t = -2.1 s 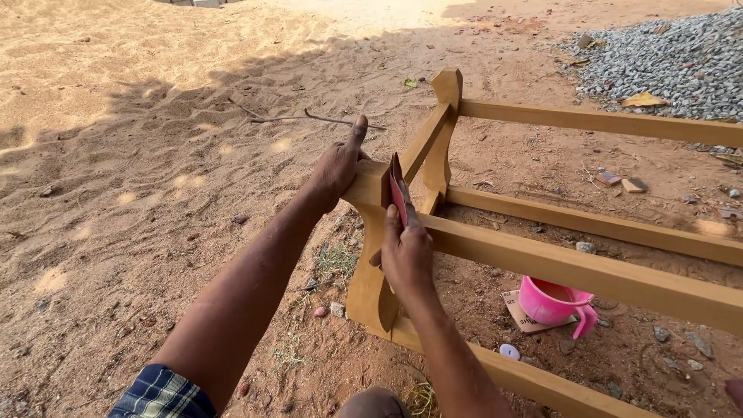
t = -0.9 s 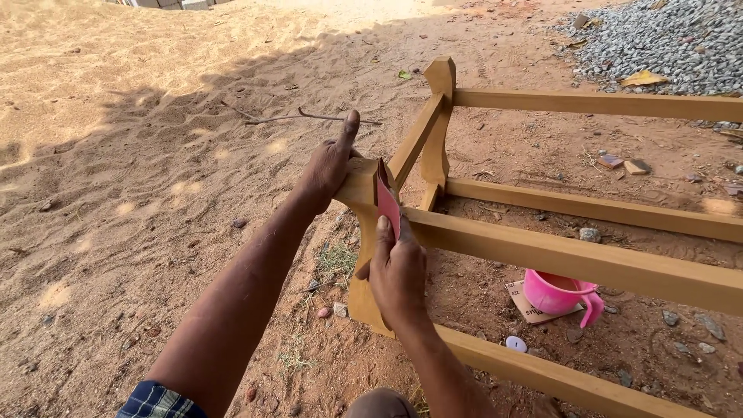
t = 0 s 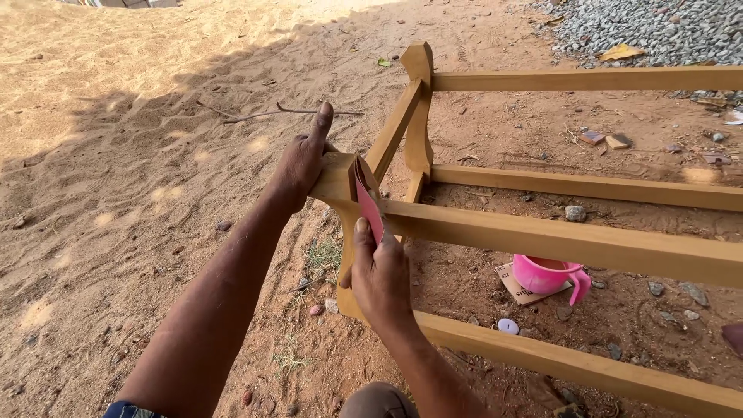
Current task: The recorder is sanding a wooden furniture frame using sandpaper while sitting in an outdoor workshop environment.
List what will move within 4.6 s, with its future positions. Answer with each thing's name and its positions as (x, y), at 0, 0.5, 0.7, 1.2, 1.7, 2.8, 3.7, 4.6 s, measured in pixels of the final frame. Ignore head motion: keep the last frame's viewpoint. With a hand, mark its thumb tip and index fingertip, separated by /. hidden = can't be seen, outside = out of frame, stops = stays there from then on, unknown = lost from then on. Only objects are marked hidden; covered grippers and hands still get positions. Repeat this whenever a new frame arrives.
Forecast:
folded red sandpaper: (368, 203) (383, 176) (370, 195) (367, 185) (377, 176) (369, 178) (373, 177) (370, 170)
right hand: (365, 210)/(360, 215) (374, 195)/(366, 217) (366, 208)/(363, 200) (359, 205)/(364, 183) (372, 193)/(370, 208) (366, 197)/(373, 182) (373, 192)/(372, 194) (368, 194)/(376, 182)

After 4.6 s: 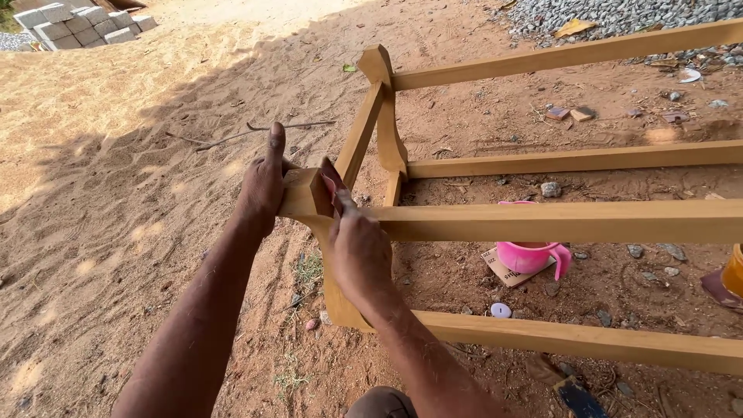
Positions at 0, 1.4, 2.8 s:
right hand: (333, 209)/(340, 195) (337, 210)/(339, 212) (340, 206)/(342, 212)

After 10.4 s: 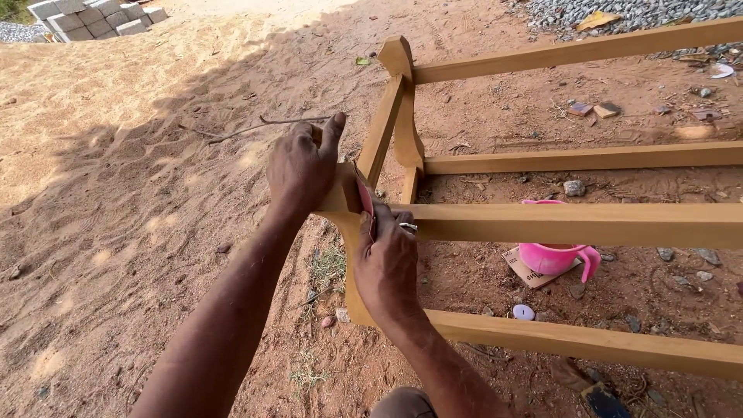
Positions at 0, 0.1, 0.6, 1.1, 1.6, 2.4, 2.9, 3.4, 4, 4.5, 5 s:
folded red sandpaper: (366, 200) (348, 186) (360, 181) (349, 200) (365, 195) (365, 197) (369, 203) (354, 192) (367, 202) (349, 185) (343, 169)
left hand: (338, 117)/(320, 150) (335, 115)/(318, 147) (332, 115)/(314, 146) (331, 115)/(311, 143) (325, 113)/(308, 142) (316, 112)/(306, 145) (316, 112)/(303, 143) (315, 111)/(299, 139) (317, 115)/(300, 141) (315, 112)/(304, 146) (322, 118)/(309, 152)
right hand: (359, 213)/(365, 195) (355, 216)/(361, 191) (363, 214)/(369, 196) (354, 243)/(370, 193) (356, 223)/(371, 191) (362, 216)/(374, 196) (362, 221)/(376, 204) (363, 218)/(369, 213) (366, 214)/(370, 201) (361, 215)/(366, 209) (357, 199)/(362, 185)

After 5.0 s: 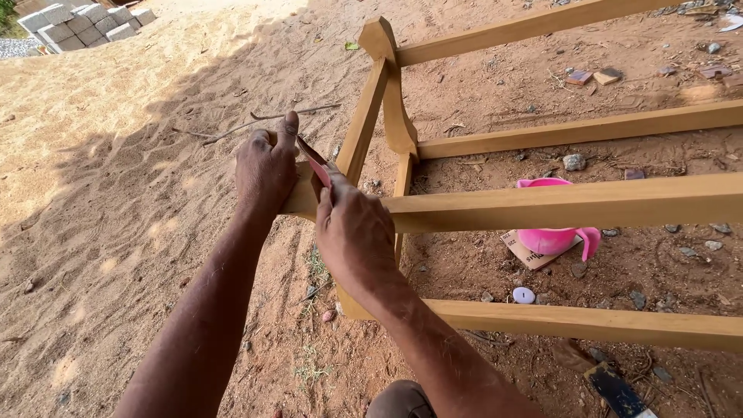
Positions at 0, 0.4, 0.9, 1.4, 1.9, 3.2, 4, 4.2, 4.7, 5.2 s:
folded red sandpaper: (316, 166) (332, 187) (309, 158) (334, 175) (332, 182) (335, 181) (336, 194) (339, 178) (334, 200) (328, 212)
left hand: (291, 114)/(285, 150) (305, 132)/(294, 159) (297, 120)/(293, 159) (292, 118)/(294, 157) (281, 113)/(291, 155) (298, 125)/(293, 160) (297, 119)/(289, 154) (297, 118)/(290, 153) (296, 117)/(288, 153) (293, 113)/(289, 151)
right hand: (332, 196)/(339, 180) (335, 205)/(342, 188) (326, 195)/(335, 174) (334, 196)/(340, 184) (337, 200)/(341, 187) (332, 196)/(338, 181) (340, 210)/(347, 198) (342, 202)/(348, 188) (341, 212)/(348, 193) (335, 223)/(336, 189)

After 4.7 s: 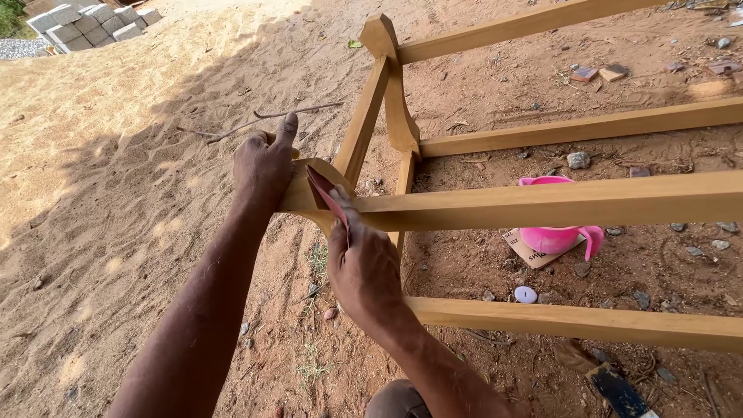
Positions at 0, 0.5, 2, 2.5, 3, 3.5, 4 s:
folded red sandpaper: (329, 200) (322, 211) (335, 180) (320, 198) (310, 161) (300, 202) (321, 178)
left hand: (292, 117)/(285, 153) (289, 113)/(286, 150) (286, 112)/(280, 150) (280, 112)/(279, 148) (271, 110)/(277, 150) stops
right hand: (335, 212)/(343, 193) (329, 223)/(331, 189) (331, 209)/(345, 196) (322, 229)/(332, 205) (316, 199)/(324, 169) (314, 217)/(322, 179) (322, 214)/(330, 184)

